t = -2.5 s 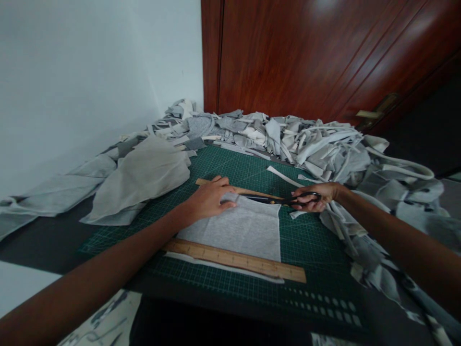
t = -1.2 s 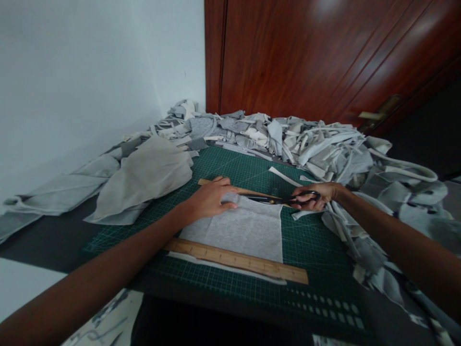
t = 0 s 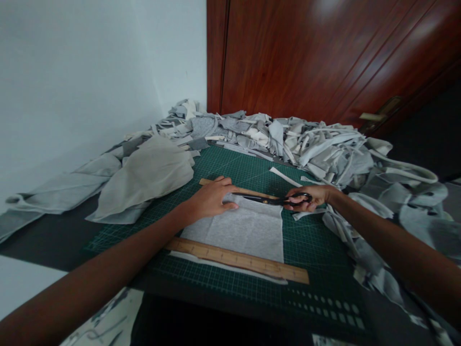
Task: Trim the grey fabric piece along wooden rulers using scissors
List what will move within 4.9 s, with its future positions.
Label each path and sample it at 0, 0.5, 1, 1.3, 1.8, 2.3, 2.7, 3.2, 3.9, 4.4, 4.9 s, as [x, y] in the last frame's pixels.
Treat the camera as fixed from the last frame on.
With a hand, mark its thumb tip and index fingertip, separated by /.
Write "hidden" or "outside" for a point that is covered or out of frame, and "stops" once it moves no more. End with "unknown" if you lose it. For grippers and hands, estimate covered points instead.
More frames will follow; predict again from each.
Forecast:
black scissors: [278, 202] [279, 203] [273, 200] [280, 201] [271, 201] [271, 201] [270, 200] [269, 200] [264, 201] [264, 202] [259, 199]
left hand: [237, 206]/[241, 195] [237, 206]/[240, 195] [236, 206]/[240, 181] [236, 207]/[240, 183] [236, 207]/[240, 183] [230, 200]/[237, 182] [227, 202]/[235, 181] [227, 203]/[235, 181] [228, 203]/[235, 181] [225, 203]/[234, 181] [221, 202]/[232, 177]
right hand: [288, 201]/[292, 209] [288, 202]/[292, 211] [285, 201]/[288, 209] [289, 199]/[294, 209] [281, 199]/[285, 208] [281, 202]/[285, 211] [280, 199]/[283, 209] [278, 199]/[282, 209] [271, 203]/[276, 210] [271, 204]/[276, 210] [268, 200]/[272, 207]

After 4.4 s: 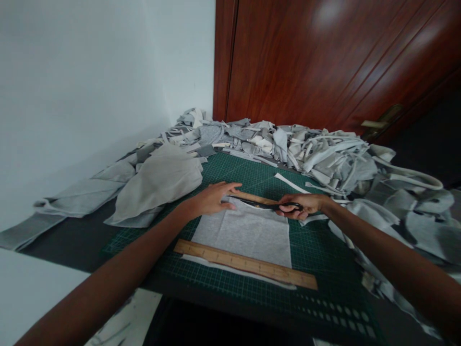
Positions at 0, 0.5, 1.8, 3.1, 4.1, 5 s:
black scissors: [271, 207] [267, 204] [263, 202] [259, 201] [252, 201] [322, 199]
left hand: [233, 207]/[242, 186] [230, 206]/[240, 182] [228, 207]/[237, 186] [223, 207]/[234, 186] [223, 207]/[235, 186] [230, 194]/[238, 187]
right hand: [278, 209]/[283, 215] [275, 205]/[279, 212] [271, 201]/[276, 210] [266, 201]/[271, 209] [259, 201]/[263, 208] [327, 211]/[322, 212]

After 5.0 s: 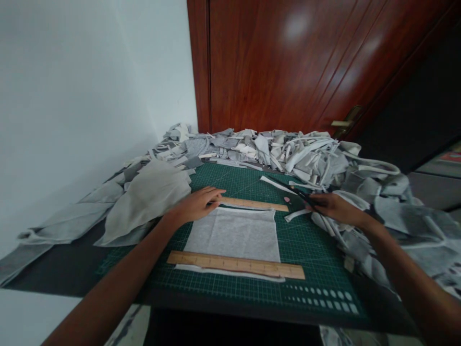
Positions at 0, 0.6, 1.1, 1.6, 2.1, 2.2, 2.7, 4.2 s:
black scissors: [301, 195] [311, 197] stops
wooden ruler: [245, 204] [246, 203] [245, 201] [248, 201] [241, 221] [241, 222] [243, 212] [235, 203]
left hand: [218, 202]/[225, 194] [226, 209]/[231, 202] [222, 206]/[229, 204] [225, 198]/[234, 192] [230, 220]/[233, 217] [231, 226]/[233, 222] [228, 215]/[233, 214] [237, 221]/[245, 227]
right hand: [307, 206]/[304, 207] [286, 201]/[279, 198] [272, 207]/[269, 206] [277, 206]/[267, 202] [263, 229]/[254, 222] [262, 228]/[255, 223] [268, 217]/[261, 213] [252, 207]/[247, 203]

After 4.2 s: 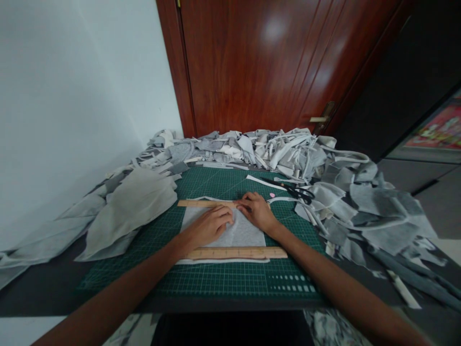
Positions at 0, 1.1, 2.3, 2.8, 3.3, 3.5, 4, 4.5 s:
pink tailor's chalk: [272, 195] hidden [272, 195] [260, 197] [245, 199] [243, 199] stops
left hand: [224, 222]/[233, 227] [216, 209]/[221, 208] [215, 210]/[221, 209] [218, 209]/[225, 207] stops
right hand: [239, 207]/[234, 204] [254, 200]/[253, 202] [272, 195]/[271, 196] [259, 197]/[260, 197] [244, 202]/[246, 203] [242, 202]/[243, 205] [241, 203]/[240, 204] [241, 203]/[238, 203]

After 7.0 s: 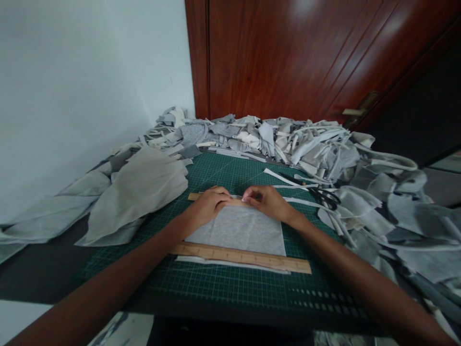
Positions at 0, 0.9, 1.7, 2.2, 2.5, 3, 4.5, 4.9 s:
pink tailor's chalk: [245, 198] [241, 195] [272, 197] [232, 195] [225, 194] [215, 194] [209, 193] [206, 193]
left hand: [226, 202]/[234, 205] [225, 202]/[233, 205] [226, 202]/[232, 204] [217, 201]/[221, 203] [208, 200]/[214, 202] [207, 200]/[212, 202] [202, 199]/[205, 199] [200, 199]/[200, 203]
right hand: [245, 199]/[242, 201] [243, 197]/[242, 201] [272, 198]/[271, 202] [233, 197]/[229, 199] [226, 195]/[222, 197] [216, 194]/[213, 195] [211, 194]/[207, 194] [207, 193]/[204, 195]

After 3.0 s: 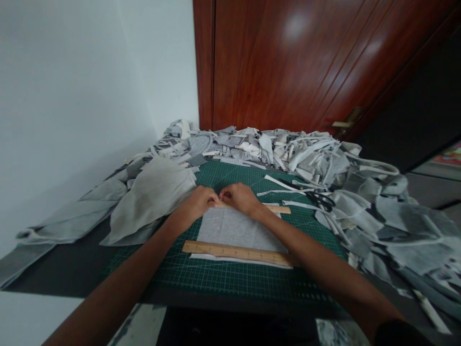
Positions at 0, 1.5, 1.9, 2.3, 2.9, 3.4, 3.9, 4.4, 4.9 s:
wooden ruler: [242, 207] [242, 205] [242, 205] [243, 205] [240, 204] [239, 204] [241, 202] [242, 196] [245, 196]
pink tailor's chalk: [221, 198] [216, 197] [213, 198] [207, 195] [243, 198] [267, 193] stops
left hand: [214, 203]/[219, 206] [210, 203]/[213, 202] [208, 203]/[208, 207] [206, 203]/[208, 207] [207, 203]/[205, 208] [209, 202]/[213, 203] [213, 200]/[216, 199] [214, 194]/[220, 196] [229, 200]/[238, 195]
right hand: [223, 198]/[220, 199] [218, 198]/[214, 198] [215, 197]/[212, 199] [210, 197]/[205, 198] [247, 199]/[247, 205] [268, 196]/[264, 191] [274, 209]/[270, 205] [275, 202]/[272, 200] [275, 201]/[271, 200]

